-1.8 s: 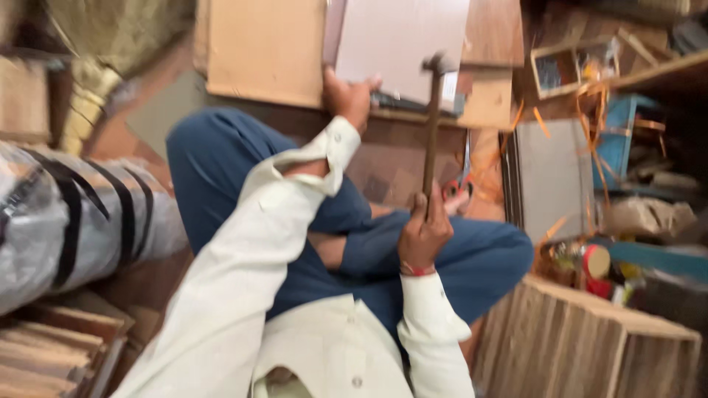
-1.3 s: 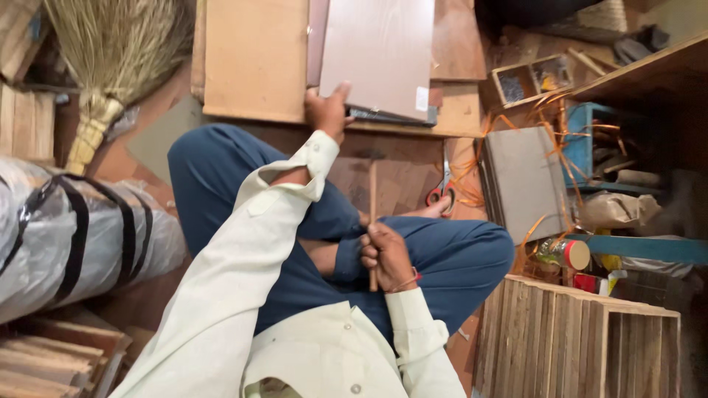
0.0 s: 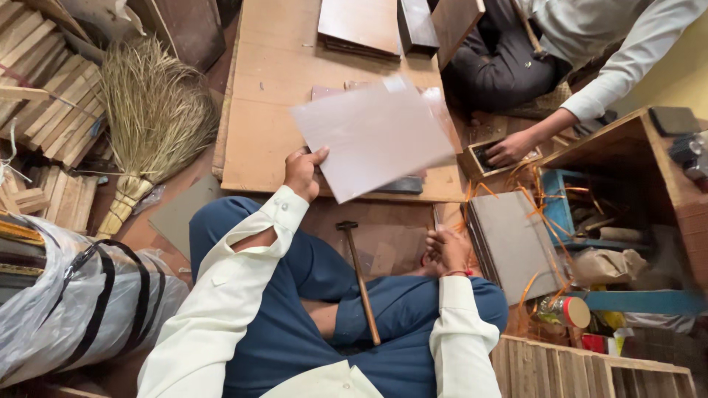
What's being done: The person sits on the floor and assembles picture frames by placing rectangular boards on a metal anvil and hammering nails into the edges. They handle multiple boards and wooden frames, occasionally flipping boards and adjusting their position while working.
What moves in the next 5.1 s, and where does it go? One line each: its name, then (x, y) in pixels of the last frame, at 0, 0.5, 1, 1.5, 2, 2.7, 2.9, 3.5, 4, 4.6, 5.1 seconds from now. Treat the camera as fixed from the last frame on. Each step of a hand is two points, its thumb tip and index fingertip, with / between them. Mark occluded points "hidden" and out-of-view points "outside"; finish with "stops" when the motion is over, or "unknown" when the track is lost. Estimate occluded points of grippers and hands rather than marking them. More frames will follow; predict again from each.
small hammer with wooden handle: (361, 281) (361, 281) (361, 281) (361, 281) (361, 281) (361, 281) (361, 281) (361, 281) (359, 283) (354, 273) (373, 248)
pale pink laminated board: (373, 138) (370, 156) (363, 164) (365, 157) (358, 165) (357, 164) (358, 162) (361, 154) stops
left hand: (326, 150)/(326, 143) (356, 168)/(360, 165) (357, 192)/(359, 191) (346, 186)/(354, 192) (345, 182)/(347, 188) (345, 178)/(346, 185) (345, 180)/(346, 186) (374, 245)/(379, 240) (349, 194)/(361, 194) (348, 172)/(353, 176) (349, 174)/(353, 177)
right hand: (441, 224)/(437, 223) (394, 249)/(394, 244) (372, 253)/(371, 247) (361, 252)/(362, 247) (373, 254)/(369, 249) (370, 262)/(370, 257) (369, 264)/(372, 258) (388, 242)/(382, 243) (360, 266)/(367, 260) (359, 281)/(355, 271) (366, 299)/(374, 279)

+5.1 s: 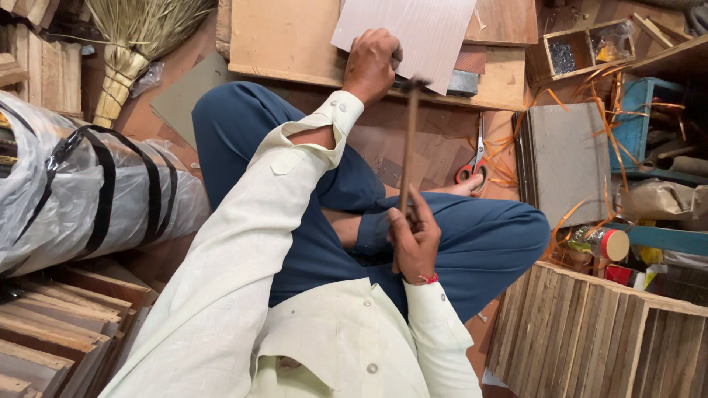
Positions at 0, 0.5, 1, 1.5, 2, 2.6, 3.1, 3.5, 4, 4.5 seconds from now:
small hammer with wooden handle: (408, 155) (421, 124) (427, 117) (423, 127) (433, 108) (455, 102) (451, 96) (422, 113) (387, 188) (384, 203)
pale pink laminated board: (409, 28) (408, 25) (406, 26) (408, 23) (408, 17) (408, 18) (408, 14) (410, 7) outside (457, 39)
left hand: (388, 58)/(393, 62) (387, 59)/(393, 62) (390, 59)/(394, 64) (374, 58)/(360, 65) (385, 51)/(372, 58) (384, 48)/(374, 54) (385, 48)/(374, 53) (386, 49)/(376, 50) (388, 39)/(380, 39) (369, 24)/(377, 6)
right hand: (396, 211)/(406, 190) (423, 177)/(427, 167) (425, 176)/(432, 164) (423, 178)/(425, 172) (433, 167)/(439, 155) (440, 168)/(445, 156) (440, 167)/(447, 154) (435, 163)/(442, 156) (392, 218)/(380, 214) (521, 171)/(520, 159)

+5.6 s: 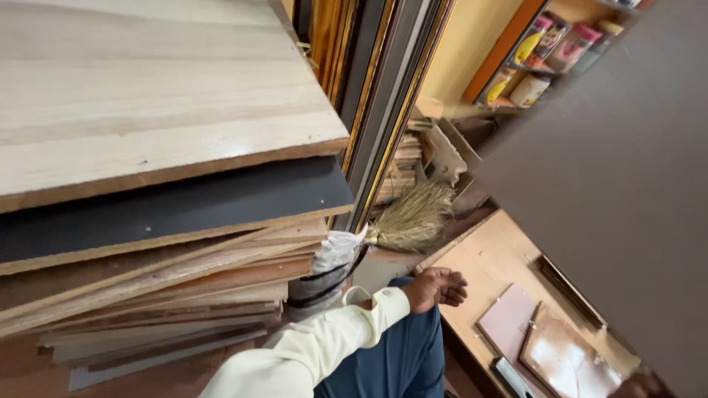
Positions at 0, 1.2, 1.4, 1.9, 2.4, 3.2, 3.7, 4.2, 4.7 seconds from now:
rectangular wooden frame: hidden hidden hidden outside outside outside (562, 382) outside outside
left hand: (457, 272)/(462, 283) (458, 317)/(457, 313) (433, 364)/(427, 357) (423, 392)/(411, 363) outside (493, 354)/(495, 354) (489, 329)/(496, 328) (494, 319)/(501, 321) (489, 321)/(496, 320)
right hand: (647, 350)/(657, 318) (503, 345)/(507, 331) outside outside outside outside outside outside outside

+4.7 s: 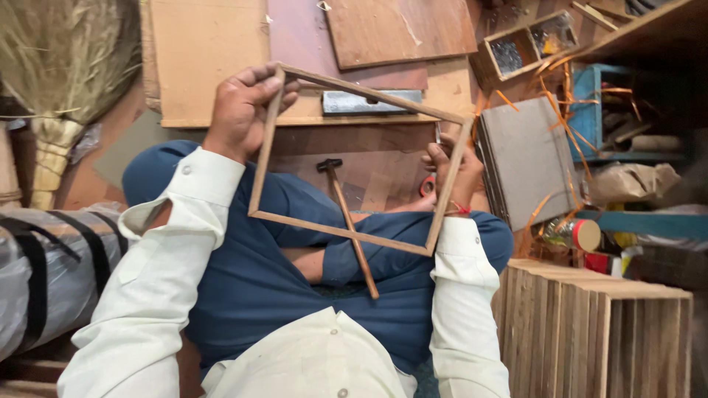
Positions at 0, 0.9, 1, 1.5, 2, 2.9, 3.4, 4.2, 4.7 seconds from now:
rectangular wooden frame: (360, 158) (347, 104) (353, 98) (345, 52) (353, 27) outside (351, 19) (342, 22) (335, 43)
left hand: (273, 78)/(280, 67) (257, 50)/(261, 31) (267, 57)/(269, 35) (268, 75)/(260, 54) (276, 63)/(271, 37) (292, 57)/(284, 15) (280, 66)/(271, 44) (277, 65)/(260, 45) (263, 83)/(262, 77)
right hand: (434, 147)/(441, 136) (432, 152)/(423, 150) (436, 149)/(428, 146) (427, 113)/(429, 101) (452, 96)/(449, 94) (457, 56)/(465, 46) (428, 79)/(430, 75) (419, 79)/(419, 80) (410, 97)/(417, 94)

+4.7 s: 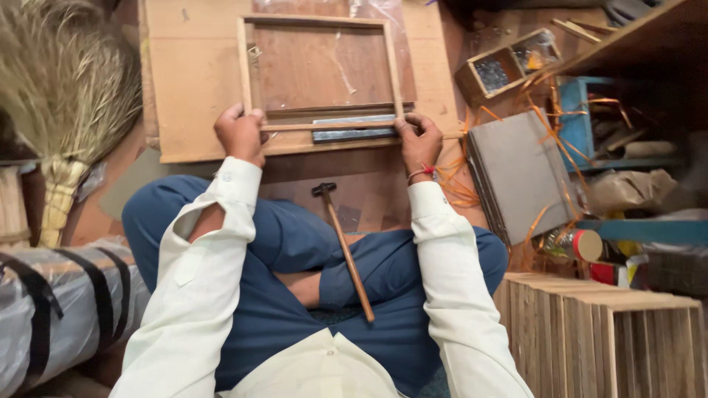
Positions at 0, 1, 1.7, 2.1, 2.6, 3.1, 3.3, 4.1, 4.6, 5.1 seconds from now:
left hand: (258, 114)/(256, 108) (277, 143)/(274, 135) (294, 145)/(291, 138) (303, 147)/(302, 142) (309, 150)/(309, 145) (314, 153)/(313, 147) (315, 157)/(313, 150) (316, 159)/(315, 152) (317, 158)/(316, 151) (320, 154)/(319, 149)
right hand: (399, 118)/(406, 114) (491, 237)/(518, 236) (480, 236)/(496, 222) (480, 217)/(501, 204) (518, 217)/(536, 210) (602, 221)/(585, 221) (569, 204)/(576, 212) (483, 227)/(505, 229) (506, 234)/(518, 234) (531, 233)/(542, 229)

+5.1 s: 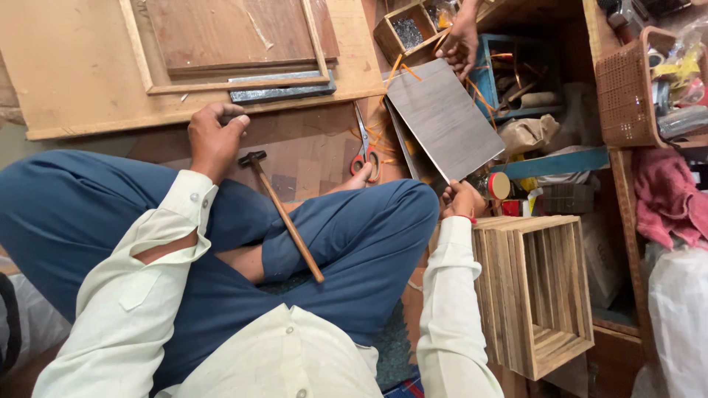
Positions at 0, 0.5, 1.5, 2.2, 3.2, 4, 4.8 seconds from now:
whitish wood-grain board: hidden (442, 164) (246, 28) (230, 15) (221, 18) (222, 18) (215, 18)
left hand: (243, 117)/(241, 111) (245, 115)/(241, 110) (122, 44)/(118, 16) (157, 79)/(135, 51) (147, 90)/(126, 64) (133, 84)/(114, 60) (105, 80)/(91, 56)
right hand: (453, 180)/(461, 176) (462, 179)/(458, 180) (335, 123)/(336, 117) (322, 89)/(326, 74) (313, 83)/(316, 75) (310, 85)/(309, 75) (299, 84)/(297, 78)

